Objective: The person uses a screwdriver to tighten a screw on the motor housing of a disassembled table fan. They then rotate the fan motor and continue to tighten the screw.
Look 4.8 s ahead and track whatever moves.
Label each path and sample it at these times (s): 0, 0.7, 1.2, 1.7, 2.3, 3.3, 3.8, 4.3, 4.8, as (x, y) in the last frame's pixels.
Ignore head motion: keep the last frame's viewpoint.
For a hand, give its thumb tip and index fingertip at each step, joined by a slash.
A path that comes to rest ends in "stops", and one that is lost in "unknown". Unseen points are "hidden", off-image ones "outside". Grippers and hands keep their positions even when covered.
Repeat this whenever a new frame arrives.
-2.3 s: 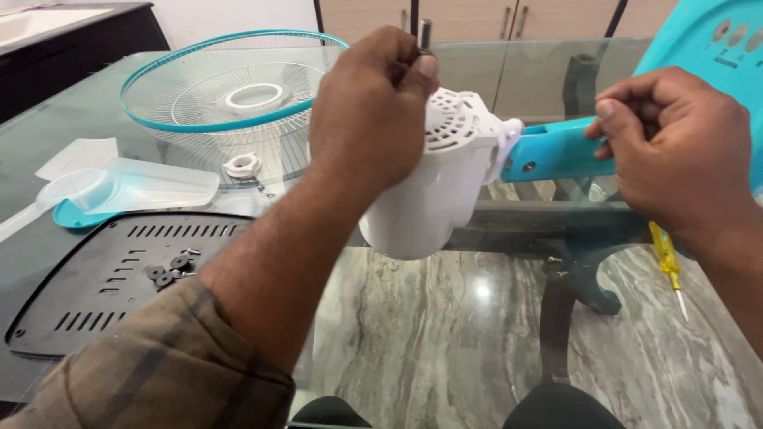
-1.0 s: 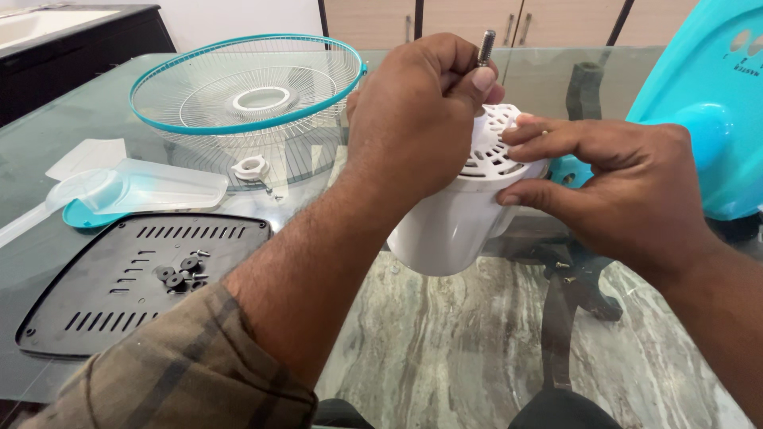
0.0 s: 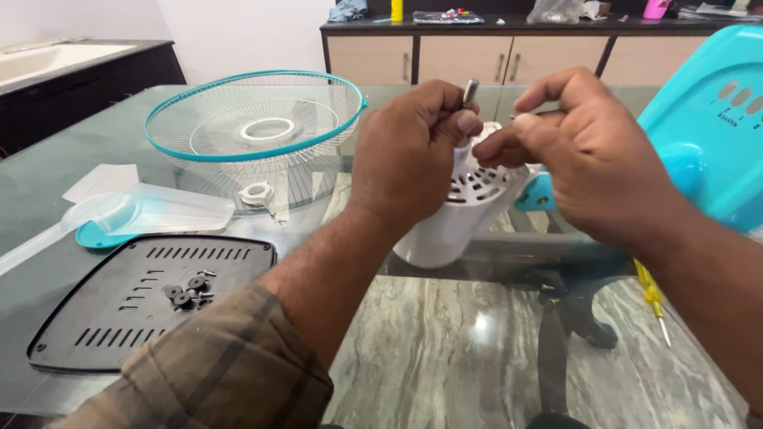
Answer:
small metal screw: (514, 116) hidden hidden hidden (477, 176) (465, 176) (459, 176) stops
right hand: (525, 119)/(519, 113) (477, 179)/(488, 173) (463, 185)/(477, 180) (464, 184)/(476, 180) (484, 186)/(486, 166) (456, 178)/(465, 167) (466, 181)/(472, 167) (467, 177)/(464, 162) (470, 173)/(461, 165)

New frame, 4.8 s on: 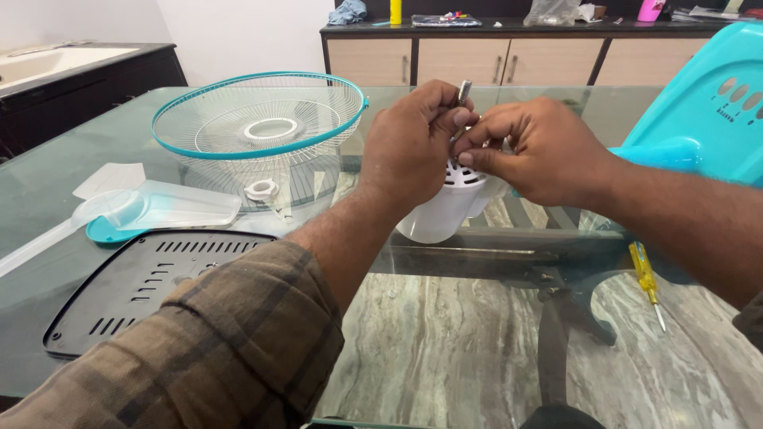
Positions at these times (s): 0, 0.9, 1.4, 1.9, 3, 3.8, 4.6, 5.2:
yellow screwdriver: (646, 279) (646, 279) (646, 279) (646, 279) (646, 284) (493, 68) (478, 73) (467, 72)
right hand: (465, 162)/(457, 154) (464, 161)/(467, 156) (461, 159)/(466, 152) (463, 163)/(462, 154) (626, 269)/(678, 270) (499, 41)/(500, 6) (496, 41)/(499, 28) (486, 44)/(487, 22)

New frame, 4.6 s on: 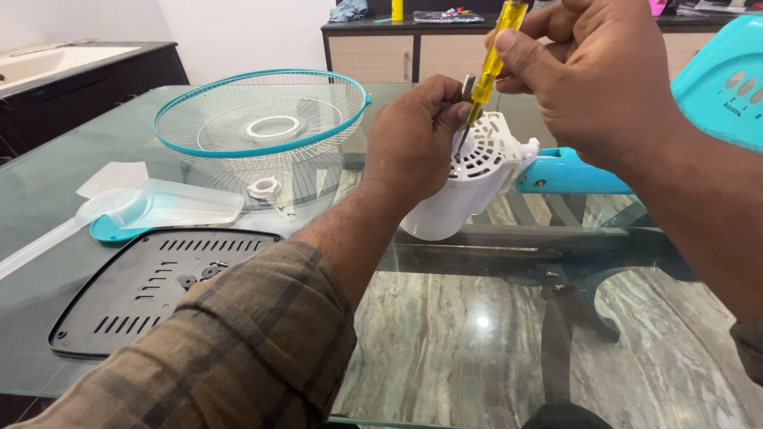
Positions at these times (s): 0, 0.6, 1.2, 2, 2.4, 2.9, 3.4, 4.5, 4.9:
right hand: (504, 37)/(507, 23) (494, 40)/(496, 17) (492, 32)/(494, 4) (497, 27)/(516, 8) (492, 37)/(505, 11) (499, 39)/(509, 14) (503, 62)/(503, 18) (501, 56)/(511, 19) (503, 60)/(519, 30)

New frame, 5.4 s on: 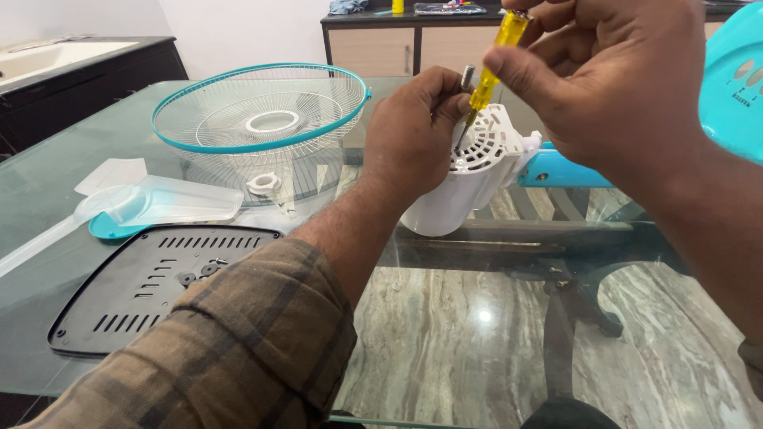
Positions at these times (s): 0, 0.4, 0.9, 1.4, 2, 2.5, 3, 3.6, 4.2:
right hand: (503, 51)/(527, 27) (495, 51)/(515, 20) (510, 43)/(523, 22) (501, 33)/(510, 16) (500, 32)/(510, 15) (503, 22)/(499, 6) (508, 24)/(530, 24) (502, 51)/(504, 23) (506, 41)/(520, 28)

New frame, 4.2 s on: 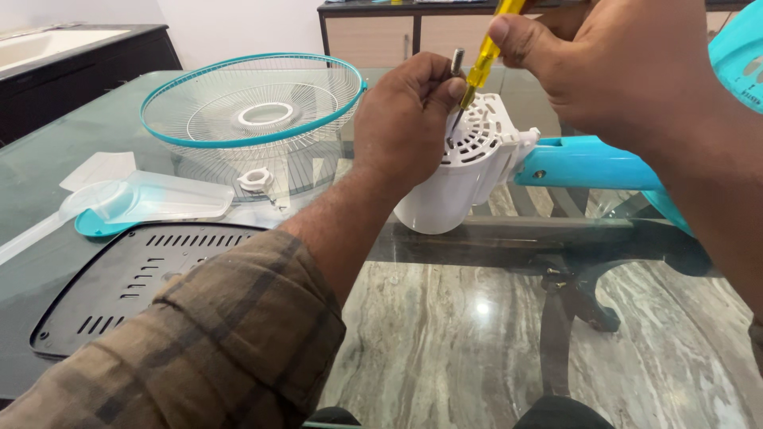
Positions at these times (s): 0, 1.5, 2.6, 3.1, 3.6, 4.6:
table fan with white motor housing and teal stand: (455, 169) (447, 181) (447, 179) (444, 181) (442, 184) (476, 164)
yellow screwdriver: (485, 60) (504, 121) hidden hidden hidden (551, 151)
left hand: (460, 83)/(455, 80) (471, 79)/(471, 87) (472, 78)/(469, 85) (468, 80)/(466, 84) (467, 82)/(467, 86) (466, 84)/(472, 94)
right hand: (501, 32)/(516, 18) (457, 145)/(463, 131) (449, 133)/(469, 135) (449, 137)/(481, 138) (444, 140)/(477, 130) (485, 164)/(500, 106)

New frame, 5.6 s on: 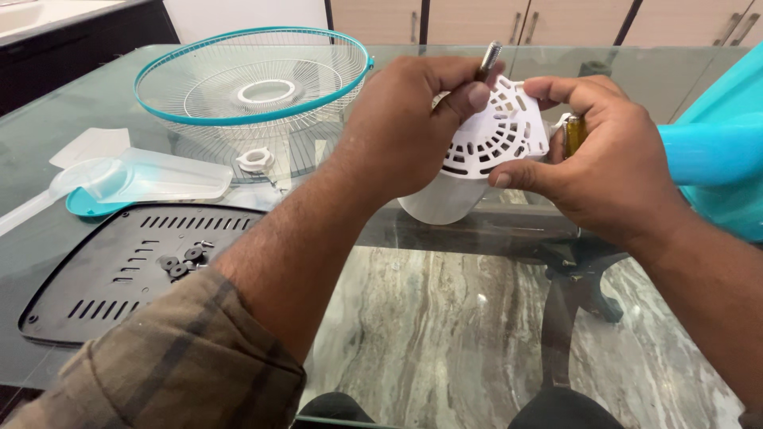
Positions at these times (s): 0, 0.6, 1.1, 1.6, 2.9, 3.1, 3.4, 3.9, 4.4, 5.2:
yellow screwdriver: (573, 141) (568, 139) (567, 142) (584, 138) (533, 190) (535, 191) (557, 187) (550, 193) (560, 200) (558, 124)
left hand: (483, 90)/(491, 76) (499, 76)/(484, 81) (499, 71)/(484, 73) (490, 71)/(479, 68) (487, 62)/(469, 75) (491, 61)/(472, 74) (487, 65)/(472, 75) (485, 70)/(468, 76) (503, 67)/(477, 75) (500, 62)/(471, 75)
right hand: (492, 180)/(523, 101) (478, 189)/(525, 103) (475, 187)/(526, 104) (509, 135)/(539, 84) (497, 108)/(488, 99) (496, 111)/(487, 104) (505, 110)/(502, 99) (545, 77)/(533, 87) (531, 91)/(522, 103) (498, 103)/(499, 103)

